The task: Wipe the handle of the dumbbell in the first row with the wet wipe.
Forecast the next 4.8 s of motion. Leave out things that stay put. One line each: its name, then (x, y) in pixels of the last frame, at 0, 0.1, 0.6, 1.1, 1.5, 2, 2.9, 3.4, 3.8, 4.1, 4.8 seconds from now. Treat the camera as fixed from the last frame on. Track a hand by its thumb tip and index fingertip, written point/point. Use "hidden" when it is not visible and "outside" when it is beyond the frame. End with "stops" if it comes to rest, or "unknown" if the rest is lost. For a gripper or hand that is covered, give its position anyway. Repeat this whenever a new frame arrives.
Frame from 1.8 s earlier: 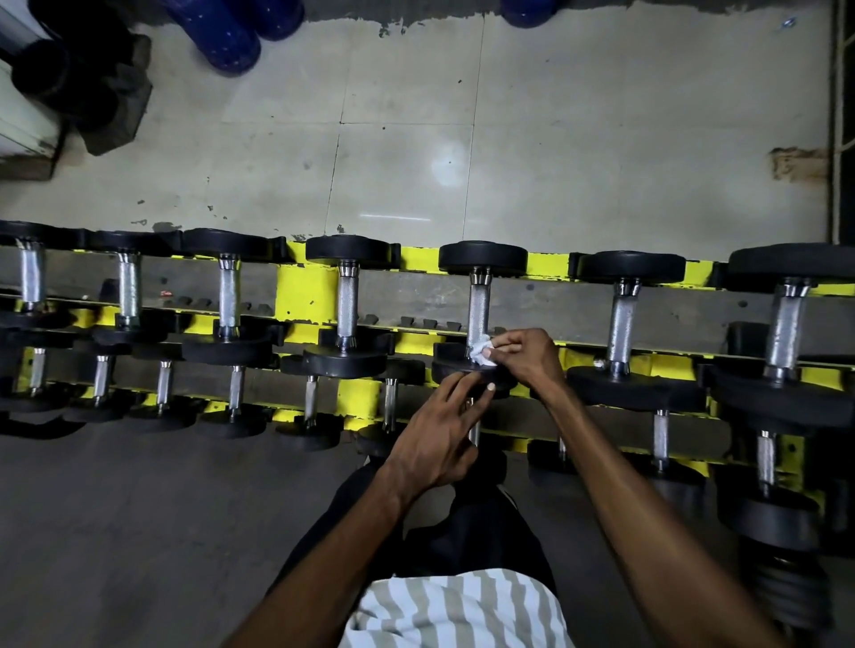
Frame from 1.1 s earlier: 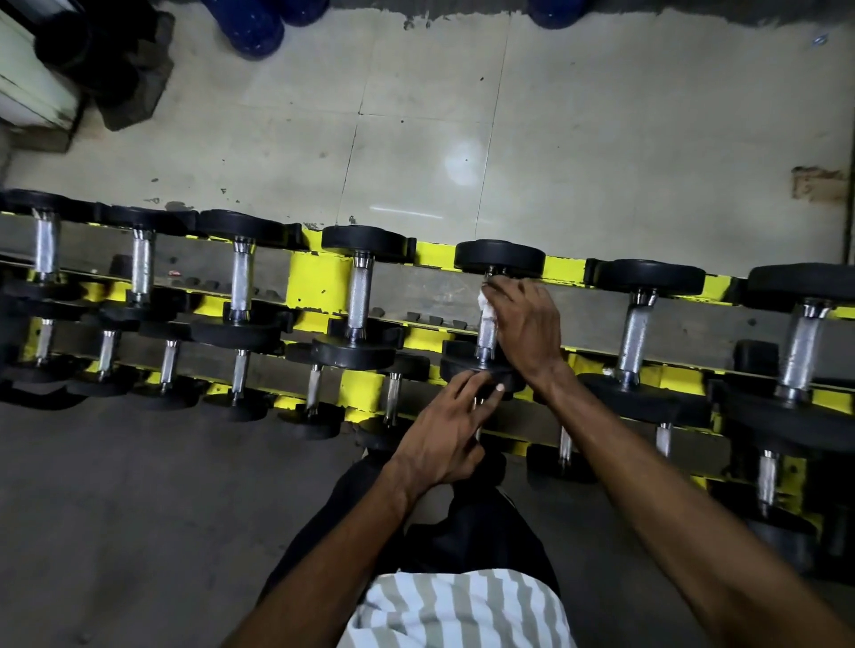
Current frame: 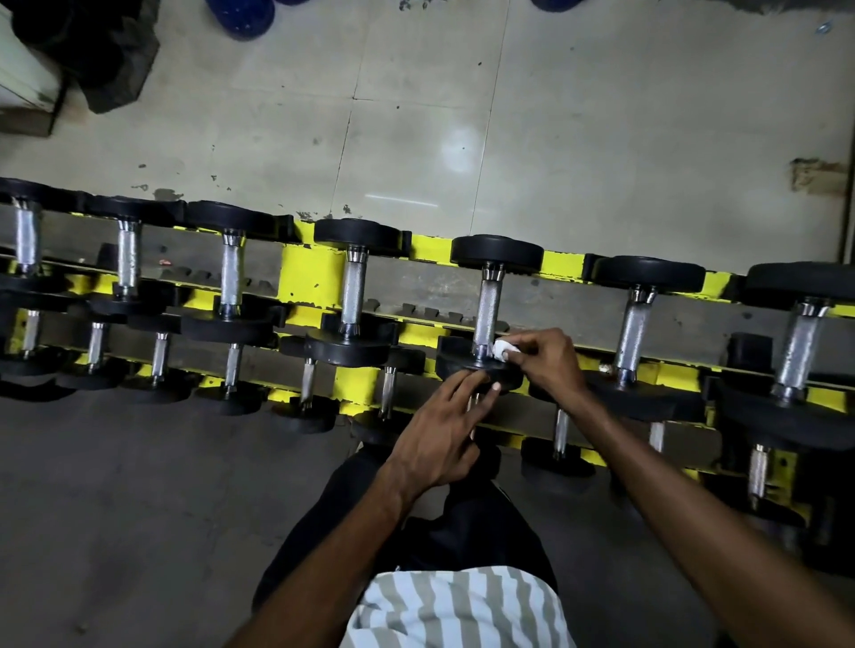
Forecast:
crumpled white wet wipe: (505, 350) (500, 345) (485, 315) (492, 292) (494, 287) (480, 310) (590, 348) (630, 372) (640, 326) (632, 363) (637, 329)
left hand: (471, 448)/(494, 383) (471, 448)/(492, 384) (470, 447)/(492, 382) (472, 448)/(492, 382) (473, 447)/(493, 381) (470, 450)/(492, 383) (506, 451)/(522, 395) (613, 486)/(646, 421) (618, 477)/(658, 409) (630, 479)/(661, 413) (636, 481)/(659, 414)
right hand: (503, 356)/(502, 342) (498, 349)/(496, 338) (504, 320)/(492, 318) (514, 300)/(509, 286) (496, 278)/(511, 280) (475, 306)/(491, 306) (593, 348)/(607, 352) (627, 373)/(651, 372) (637, 326)/(658, 331) (631, 362)/(654, 366) (636, 326)/(652, 331)

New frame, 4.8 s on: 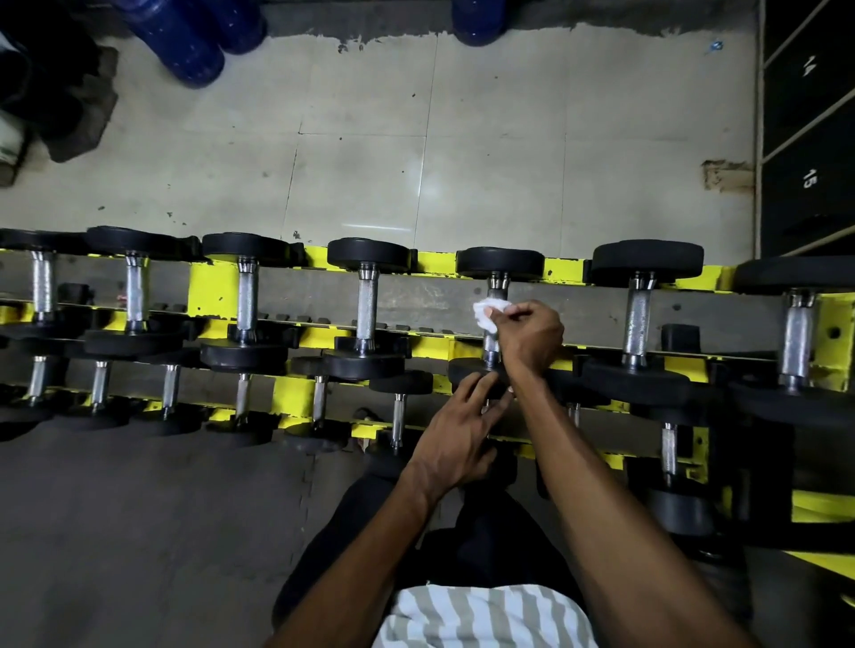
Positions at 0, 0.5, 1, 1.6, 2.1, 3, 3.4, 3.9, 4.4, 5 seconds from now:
crumpled white wet wipe: (489, 313) (503, 296) (497, 290) (501, 298) (497, 349) (483, 325) (477, 314) (488, 309) (494, 297) (501, 320)
right hand: (488, 310)/(502, 313) (509, 289)/(509, 302) (512, 288)/(495, 283) (511, 294)/(506, 300) (504, 349)/(509, 345) (494, 307)/(490, 296) (495, 320)/(484, 297) (501, 329)/(499, 297) (505, 298)/(502, 297) (508, 326)/(491, 323)

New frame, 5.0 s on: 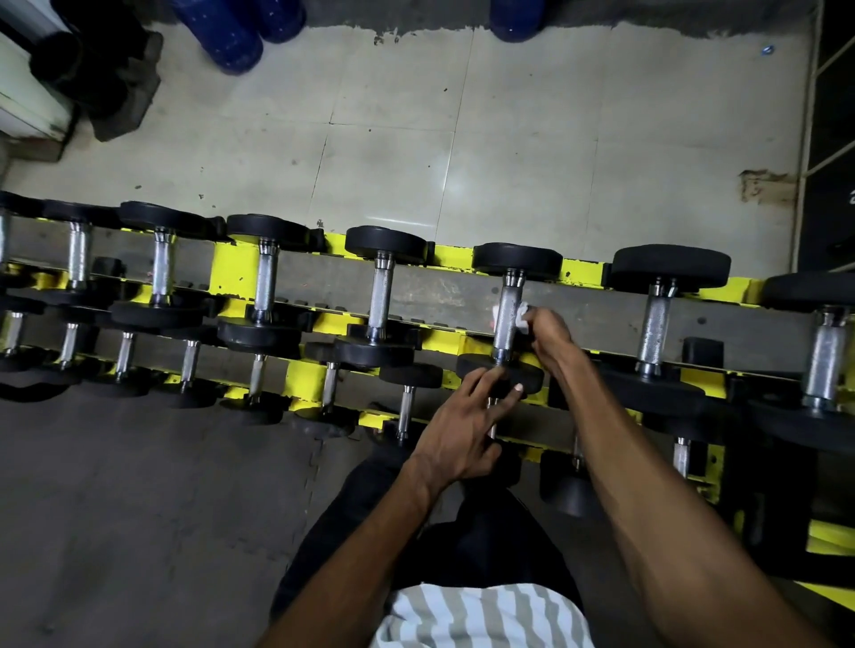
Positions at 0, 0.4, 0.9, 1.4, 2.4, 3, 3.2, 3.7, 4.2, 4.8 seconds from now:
crumpled white wet wipe: (513, 318) (507, 349) (506, 347) (690, 312) (672, 299) (658, 294) (644, 349) (658, 316) (655, 355) (661, 299)
left hand: (497, 448)/(518, 384) (494, 447)/(515, 383) (491, 447)/(514, 385) (597, 475)/(620, 405) (652, 479)/(683, 405) (655, 475)/(685, 404) (654, 477)/(685, 403) (655, 477)/(685, 405) stops
right hand: (520, 324)/(503, 320) (509, 353)/(519, 348) (500, 348)/(520, 349) (696, 317)/(697, 312) (674, 297)/(655, 301) (653, 292)/(667, 306) (637, 351)/(658, 361) (644, 315)/(678, 335) (668, 349)/(684, 368) (673, 299)/(672, 289)

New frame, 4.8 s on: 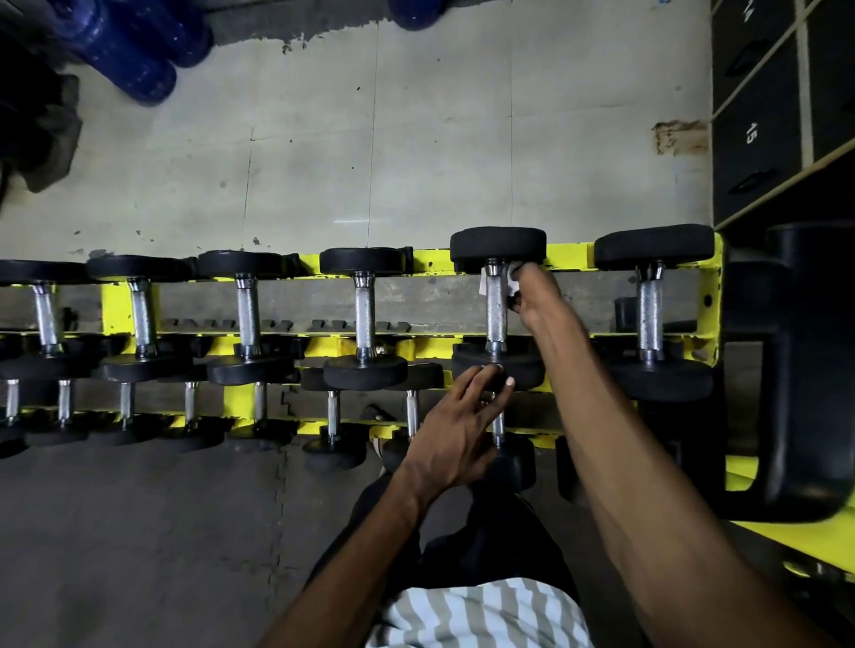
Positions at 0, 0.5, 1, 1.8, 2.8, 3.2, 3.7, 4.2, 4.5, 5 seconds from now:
crumpled white wet wipe: (500, 278) (509, 319) (499, 342) (489, 296) (502, 303) (500, 337) (501, 337) (608, 323) (711, 280) (655, 287)
left hand: (493, 448)/(509, 377) (492, 450)/(509, 379) (495, 450)/(509, 379) (494, 448)/(509, 379) (494, 450)/(509, 378) (495, 450)/(509, 379) (490, 452)/(506, 379) (510, 450)/(522, 381) (635, 481)/(665, 406) (663, 469)/(684, 408)
right hand: (511, 275)/(507, 267) (506, 323)/(502, 323) (513, 342)/(502, 334) (514, 296)/(496, 276) (510, 304)/(488, 309) (502, 348)/(509, 356) (492, 338)/(525, 351) (599, 324)/(619, 320) (695, 290)/(714, 284) (654, 287)/(664, 289)

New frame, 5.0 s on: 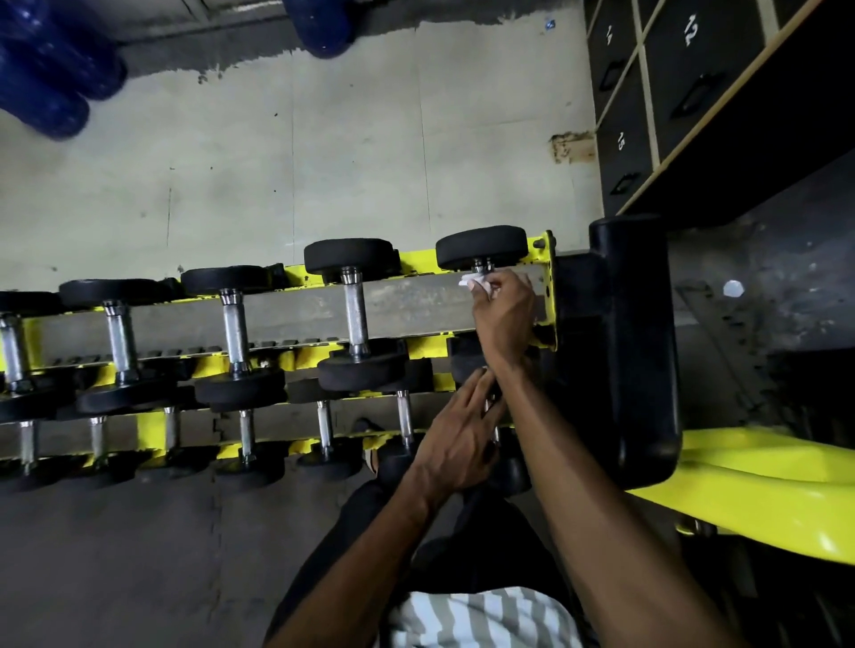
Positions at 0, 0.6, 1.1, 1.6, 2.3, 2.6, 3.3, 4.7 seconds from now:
crumpled white wet wipe: (476, 282) (481, 284) (475, 285) (490, 332) (485, 281) (498, 323) (485, 334) (480, 279)
right hand: (475, 282)/(484, 284) (471, 282)/(492, 285) (469, 279)/(492, 282) (489, 328)/(499, 324) (500, 275)/(486, 271) (502, 324)/(509, 339) (492, 328)/(475, 326) (499, 270)/(472, 270)

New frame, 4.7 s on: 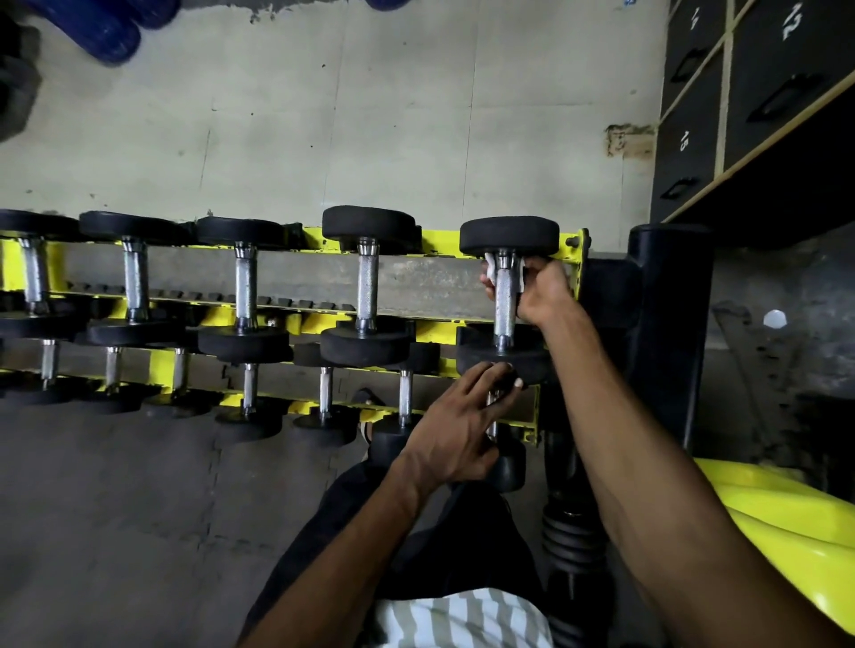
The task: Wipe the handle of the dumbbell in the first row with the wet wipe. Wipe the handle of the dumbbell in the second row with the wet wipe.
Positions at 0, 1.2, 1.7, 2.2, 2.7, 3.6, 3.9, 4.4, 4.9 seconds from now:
crumpled white wet wipe: (502, 271) (502, 333) (522, 324) (388, 268) outside hidden hidden outside outside
left hand: (490, 452)/(515, 383) (487, 453)/(511, 384) (490, 451)/(511, 378) (358, 403)/(339, 326) outside unknown
right hand: (524, 264)/(495, 260) (490, 339)/(513, 341) (510, 326)/(528, 330) (385, 272)/(394, 264) outside unknown

